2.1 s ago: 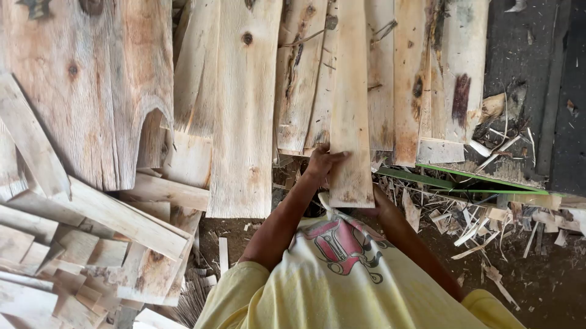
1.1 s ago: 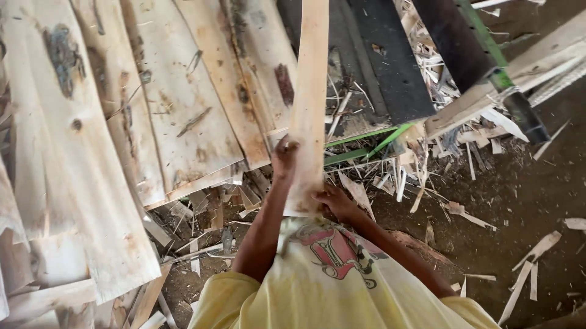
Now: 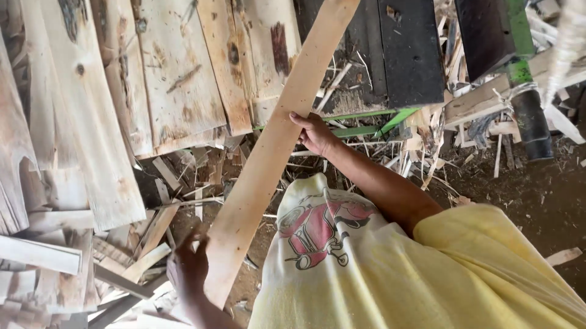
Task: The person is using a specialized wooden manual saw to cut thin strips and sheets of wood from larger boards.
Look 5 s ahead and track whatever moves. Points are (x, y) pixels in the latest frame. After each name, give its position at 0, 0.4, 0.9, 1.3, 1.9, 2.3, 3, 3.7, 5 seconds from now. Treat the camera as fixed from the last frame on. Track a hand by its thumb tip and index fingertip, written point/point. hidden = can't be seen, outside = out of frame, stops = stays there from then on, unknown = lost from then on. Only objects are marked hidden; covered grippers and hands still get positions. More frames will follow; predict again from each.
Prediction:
narrow pale wood strip: (279, 137) (267, 141) (289, 85) (273, 72) (252, 86) (341, 83) (366, 97) (401, 76) (409, 81)
green cutter blade lever with black handle: (504, 37) (504, 37) (528, 23) (560, 2) (486, 43) (517, 29) (560, 55) (550, 50) (505, 58)
left hand: (210, 235)/(202, 222) (273, 163)/(266, 152) (260, 92)/(253, 93) (246, 74)/(249, 73) (248, 95)/(248, 90) (357, 77)/(360, 67) (349, 163)/(351, 158) (395, 111)/(378, 94) (399, 89)/(384, 70)
right hand: (294, 113)/(289, 115) (306, 114)/(301, 121) (567, 102)/(513, 106) (507, 133)/(517, 124) (465, 157)/(469, 134) (478, 154)/(483, 141) (484, 171)/(485, 160) (483, 166)/(488, 148) (476, 165)/(494, 133)

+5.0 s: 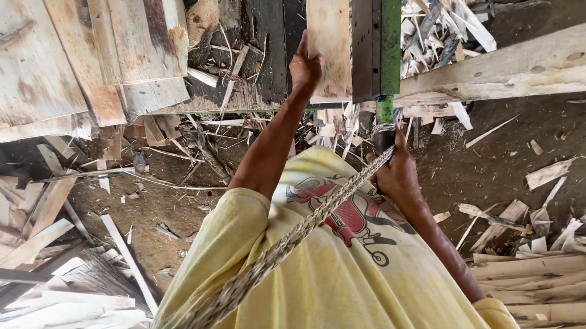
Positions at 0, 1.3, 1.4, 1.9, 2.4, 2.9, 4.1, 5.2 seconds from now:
narrow pale wood strip: (330, 46) (298, 24) (296, 21) (282, 37) (319, 33) (328, 34) (337, 32) (293, 30)
green cutter blade lever with black handle: (384, 50) (373, 33) (374, 32) (370, 28) (376, 25) (382, 30) (386, 33) (360, 9)
left hand: (319, 54)/(303, 28) (309, 108)/(283, 74) (299, 108)/(283, 77) (265, 123)/(262, 99) (306, 105)/(297, 75) (314, 95)/(307, 65) (323, 74)/(315, 44) (283, 127)/(280, 106)
right hand: (369, 157)/(392, 123) (365, 157)/(376, 136) (366, 158)/(376, 136) (368, 156)/(376, 135) (369, 155)/(372, 138) (370, 154)/(387, 121) (369, 146)/(388, 117) (357, 151)/(365, 134)

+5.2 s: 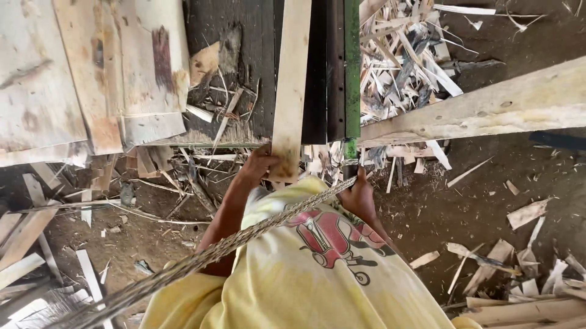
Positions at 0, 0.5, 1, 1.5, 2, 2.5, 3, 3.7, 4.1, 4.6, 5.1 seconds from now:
narrow pale wood strip: (292, 82) (284, 81) (264, 74) (179, 78) outside hidden hidden hidden hidden hidden hidden
green cutter blade lever with black handle: (348, 73) (359, 66) outside stops
left hand: (280, 160)/(278, 143) (285, 142)/(284, 137) (283, 146)/(284, 144) (190, 113)/(193, 105) outside (113, 221)/(117, 217) (119, 185)/(125, 181) outside outside outside outside
right hand: (346, 184)/(353, 169) (350, 187)/(356, 171) (305, 171)/(303, 172) (277, 171)/(274, 166) (50, 222)/(56, 190) (144, 214)/(147, 206) (214, 177)/(215, 171) (117, 168)/(118, 163) (103, 173)/(105, 166) (93, 173)/(93, 163) outside/(2, 132)

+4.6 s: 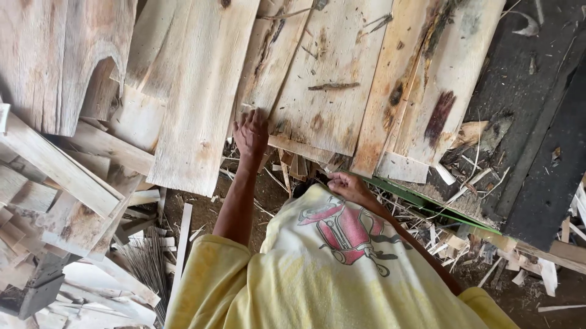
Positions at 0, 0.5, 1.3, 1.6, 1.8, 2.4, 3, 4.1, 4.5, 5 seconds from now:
green cutter blade lever with black handle: outside outside outside outside outside outside outside outside (577, 168) (578, 177)
wide wood sheet with a round knot: (206, 91) (206, 91) (258, 92) (259, 96) (256, 88) (307, 93) (382, 112) (556, 209) outside outside
wood sheet with a dark bark streak: (272, 59) (283, 31) (318, 53) (334, 57) outside stops
large pale wood sheet with split end: (157, 50) (157, 50) (220, 66) (281, 46) stops
left hand: (267, 120)/(258, 108) (275, 115)/(271, 119) (238, 154)/(219, 158) (234, 157)/(234, 163) (232, 155)/(228, 162) (294, 162)/(295, 146) (330, 183)/(327, 172) (442, 247)/(438, 234) (454, 247)/(448, 236) (469, 242)/(466, 231)
right hand: (331, 187)/(329, 177) (301, 138)/(301, 127) (340, 100)/(351, 92) (354, 104)/(364, 91) (328, 119)/(344, 99) (298, 142)/(303, 136) (367, 170)/(377, 155) (479, 225)/(491, 220) outside outside

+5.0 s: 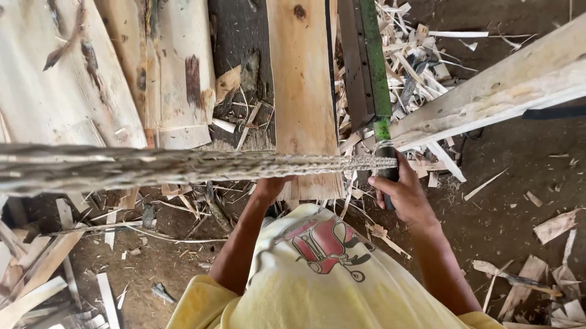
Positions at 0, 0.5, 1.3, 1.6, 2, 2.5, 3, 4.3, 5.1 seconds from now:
green cutter blade lever with black handle: (370, 64) (373, 69) (355, 97) (373, 92) (360, 101) (358, 89) (357, 79) (367, 88) (364, 80)
wide wood sheet with a round knot: (305, 91) (306, 98) (309, 107) (309, 110) (310, 108) (288, 108) (286, 97) (318, 114) (321, 120)
left hand: (296, 168)/(295, 160) (298, 168)/(282, 152) (301, 148)/(293, 135) (302, 145)/(290, 134) (300, 144)/(282, 130) (276, 173)/(253, 158) (315, 161)/(303, 136) (300, 152)/(292, 157) (308, 179)/(292, 155)
right hand: (369, 178)/(378, 149) (370, 177)/(379, 154) (357, 192)/(368, 171) (372, 190)/(382, 171) (355, 202)/(369, 182) (360, 199)/(365, 182) (358, 195)/(366, 181) (359, 189)/(370, 173) (362, 183)/(369, 167)

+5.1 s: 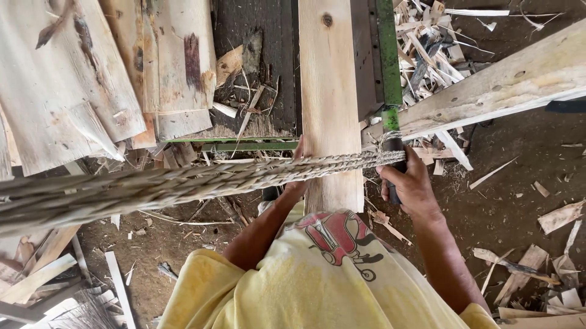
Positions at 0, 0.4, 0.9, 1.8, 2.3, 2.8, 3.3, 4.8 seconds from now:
green cutter blade lever with black handle: (382, 57) (378, 58) (385, 57) (372, 74) (374, 84) (371, 87) (360, 83) (365, 86)
wide wood sheet with a round knot: (330, 101) (336, 100) (345, 103) (338, 105) (342, 95) (342, 95) (333, 95) (336, 97)
left hand: (317, 163)/(300, 138) (320, 153)/(309, 132) (332, 150)/(321, 135) (327, 142)/(316, 125) (332, 92)/(323, 73) (336, 84)/(327, 67) (323, 86)/(319, 60) (323, 88)/(325, 62)
right hand: (379, 167)/(385, 150) (376, 168)/(381, 152) (383, 169)/(388, 156) (370, 179)/(376, 158) (373, 180)/(380, 162) (369, 173)/(380, 155) (367, 168)/(375, 151) (372, 173)/(380, 154)

